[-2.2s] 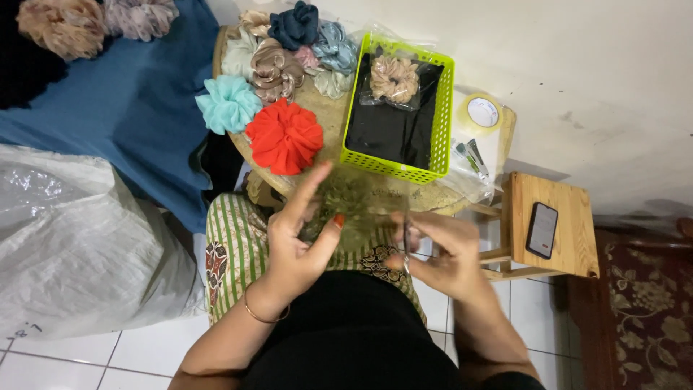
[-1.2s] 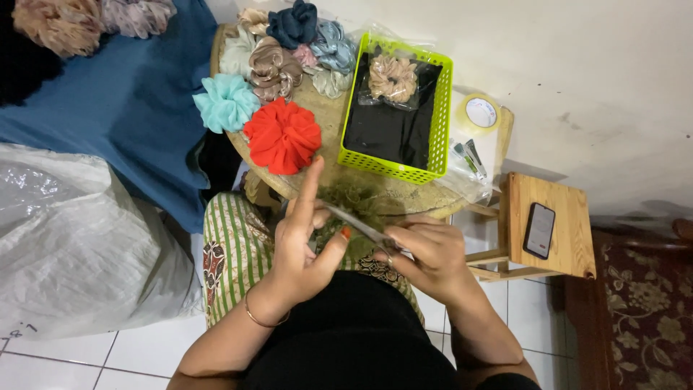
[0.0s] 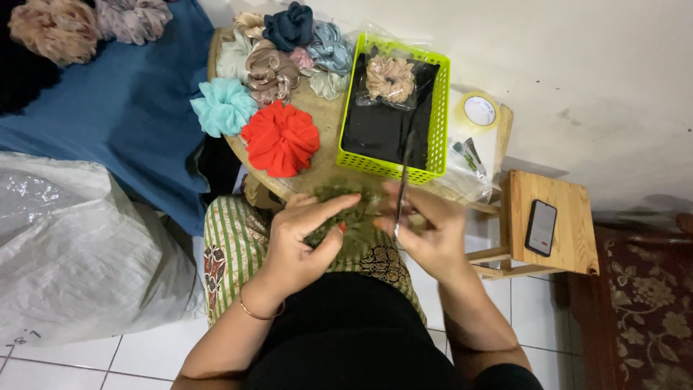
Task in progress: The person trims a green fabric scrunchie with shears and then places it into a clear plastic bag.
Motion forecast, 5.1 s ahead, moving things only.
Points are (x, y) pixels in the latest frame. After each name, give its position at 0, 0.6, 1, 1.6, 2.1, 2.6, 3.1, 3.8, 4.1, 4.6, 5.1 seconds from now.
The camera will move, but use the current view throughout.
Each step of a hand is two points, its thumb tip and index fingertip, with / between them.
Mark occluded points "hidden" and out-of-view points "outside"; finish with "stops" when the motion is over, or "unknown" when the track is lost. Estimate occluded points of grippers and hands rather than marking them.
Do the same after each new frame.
olive green fabric scrunchie: (351, 219) (351, 219) (357, 213) (355, 212) (353, 216) (361, 218) (329, 212) (347, 214) (351, 210) (346, 209) (351, 215)
metal shears: (402, 193) (376, 223) (446, 227) (453, 208) (408, 173) (461, 221) (380, 228) (382, 222) (434, 223) (386, 237) (399, 204)
left hand: (336, 226)/(358, 198) (343, 229)/(359, 192) (347, 238)/(349, 176) (335, 229)/(324, 168) (342, 237)/(370, 217) (335, 236)/(363, 207) (346, 226)/(328, 233) (344, 229)/(324, 246) (353, 230)/(328, 246) (342, 221)/(335, 186) (346, 234)/(339, 172)
right hand: (371, 220)/(385, 188) (392, 239)/(387, 219) (376, 233)/(390, 203) (384, 226)/(393, 210) (366, 213)/(377, 185) (394, 237)/(402, 222) (376, 258)/(377, 229) (385, 244)/(386, 223) (382, 237)/(387, 216) (355, 234)/(357, 220) (369, 209)/(374, 194)

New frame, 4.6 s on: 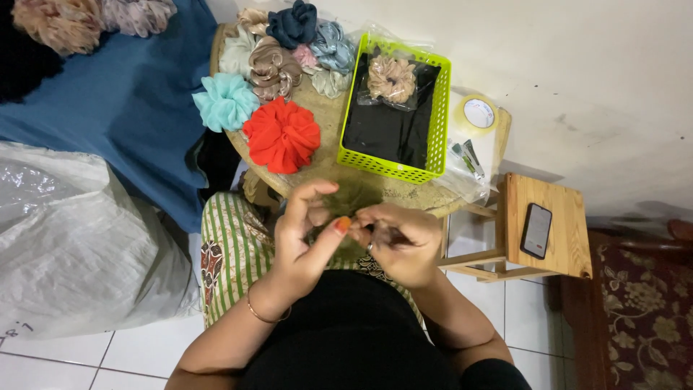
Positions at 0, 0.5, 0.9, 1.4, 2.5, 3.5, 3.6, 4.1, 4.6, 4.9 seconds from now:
olive green fabric scrunchie: (349, 206) (353, 212) (349, 207) (357, 223) (363, 211) (353, 204) stops
metal shears: (388, 234) (401, 201) (412, 175) (404, 159) (427, 227) (414, 236) (399, 234) (425, 234) (424, 223) (405, 244)
left hand: (345, 217)/(338, 183) (348, 230)/(343, 169) (344, 233)/(329, 161) (357, 235)/(358, 201) (350, 222)/(352, 188) (351, 222)/(320, 153) (351, 222)/(320, 153) (351, 220)/(319, 151) (352, 230)/(320, 155) (357, 225)/(321, 151)
right hand: (357, 231)/(359, 216) (370, 207)/(377, 191) (357, 217)/(370, 192) (361, 203)/(373, 179) (402, 241)/(411, 232) (391, 252)/(403, 217) (393, 259)/(400, 220) (396, 238)/(412, 242) (368, 229)/(380, 217) (353, 242)/(365, 235)

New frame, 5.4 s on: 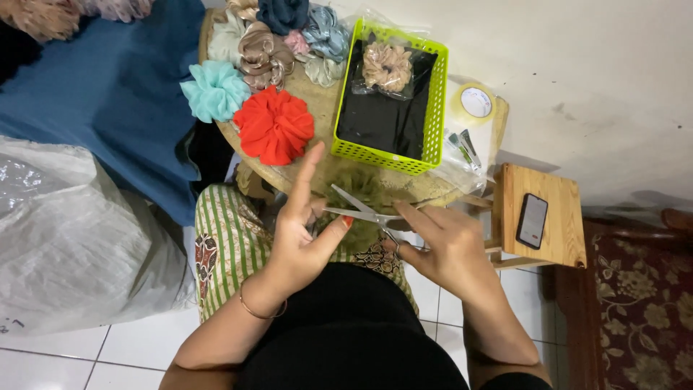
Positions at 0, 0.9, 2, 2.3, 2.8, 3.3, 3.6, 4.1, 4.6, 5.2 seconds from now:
olive green fabric scrunchie: (351, 197) (352, 192) (357, 198) (358, 206) (359, 202) (358, 208) (356, 206) (357, 215) (355, 204) (355, 198)
metal shears: (375, 217) (432, 223) (464, 219) (397, 208) (413, 227) (413, 174) (431, 172) (406, 168) (410, 199) (447, 206)
left hand: (349, 216)/(315, 141) (351, 220)/(323, 152) (356, 222)/(324, 159) (353, 227)/(332, 168) (356, 230)/(336, 165) (356, 229)/(335, 164) (343, 224)/(321, 160) (349, 224)/(329, 158) (346, 230)/(331, 159) (351, 225)/(341, 159)
right hand: (393, 237)/(395, 207) (369, 223)/(386, 214) (396, 231)/(416, 205) (379, 248)/(397, 199) (393, 236)/(400, 213) (366, 204)/(381, 180) (378, 197)/(394, 171) (368, 198)/(383, 173) (364, 216)/(377, 198) (386, 217)/(402, 201)

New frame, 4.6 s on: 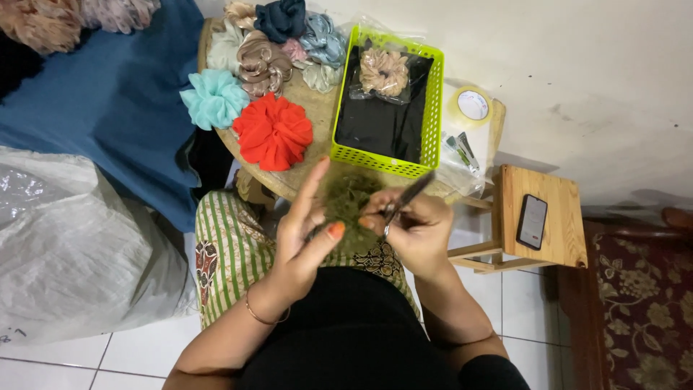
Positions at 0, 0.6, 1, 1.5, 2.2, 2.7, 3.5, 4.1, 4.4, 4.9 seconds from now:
metal shears: (405, 199) (441, 206) (383, 225) (371, 218) (375, 217) (372, 213) (374, 212) (431, 212) (422, 236) (455, 213)
left hand: (342, 232)/(326, 161) (347, 226)/(335, 162) (344, 217)/(326, 162) (345, 224)/(322, 160) (345, 227)/(315, 163) (344, 230)/(317, 166) (344, 229)/(319, 171) (360, 228)/(335, 168) (348, 235)/(325, 165) (351, 227)/(326, 162)
right hand: (360, 217)/(373, 199) (382, 218)/(397, 202) (351, 244)/(362, 224) (377, 241)/(384, 213) (381, 222)/(395, 197) (385, 219)/(396, 197) (390, 217)/(399, 199) (375, 226)/(391, 206) (364, 224)/(379, 214) (382, 220)/(404, 197)

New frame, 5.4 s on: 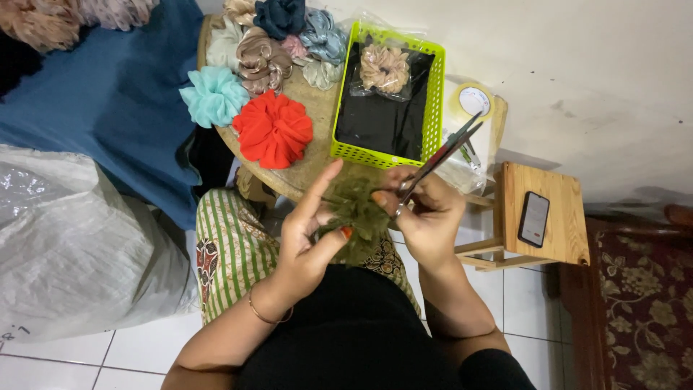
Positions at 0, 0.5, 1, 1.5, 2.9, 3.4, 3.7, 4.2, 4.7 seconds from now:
metal shears: (429, 167) (414, 235) (461, 239) (410, 245) (428, 226) (443, 232) (420, 253) (449, 229) (422, 220)
left hand: (344, 231)/(334, 162) (342, 228)/(325, 165) (348, 224)/(326, 160) (351, 224)/(325, 160) (345, 229)/(326, 166) (350, 232)/(331, 168) (352, 230)/(324, 164) (361, 230)/(340, 166) (343, 226)/(325, 166)
right hand: (371, 194)/(389, 177) (362, 220)/(372, 215) (386, 234)/(398, 230) (361, 236)/(376, 231) (368, 234)/(384, 223) (372, 226)/(391, 214) (358, 243)/(371, 240) (373, 230)/(384, 218) (362, 236)/(375, 216)

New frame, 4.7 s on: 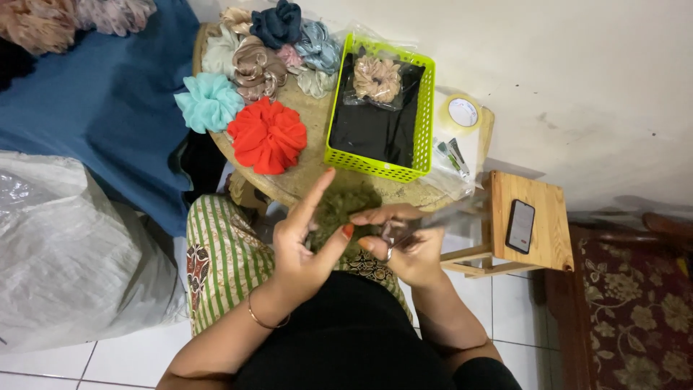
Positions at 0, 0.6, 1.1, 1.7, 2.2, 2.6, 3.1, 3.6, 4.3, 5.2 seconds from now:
metal shears: (418, 225) (413, 206) (433, 175) (386, 226) (459, 248) (429, 263) (397, 240) (502, 262) (418, 253) (426, 185)
left hand: (341, 230)/(324, 172) (360, 240)/(341, 181) (359, 239)/(372, 233) (354, 237)/(344, 223) (361, 241)/(352, 247) (353, 236)/(368, 230) (351, 240)/(359, 251) (351, 241)/(358, 257) (363, 237)/(343, 178) (362, 247)/(367, 221)
right hand: (359, 241)/(372, 221) (367, 215)/(383, 201) (368, 211)/(383, 187) (400, 240)/(396, 226) (384, 235)/(407, 209) (367, 248)/(371, 247) (401, 263)/(414, 227) (401, 250)/(433, 217) (368, 246)/(373, 245) (371, 212)/(389, 185)

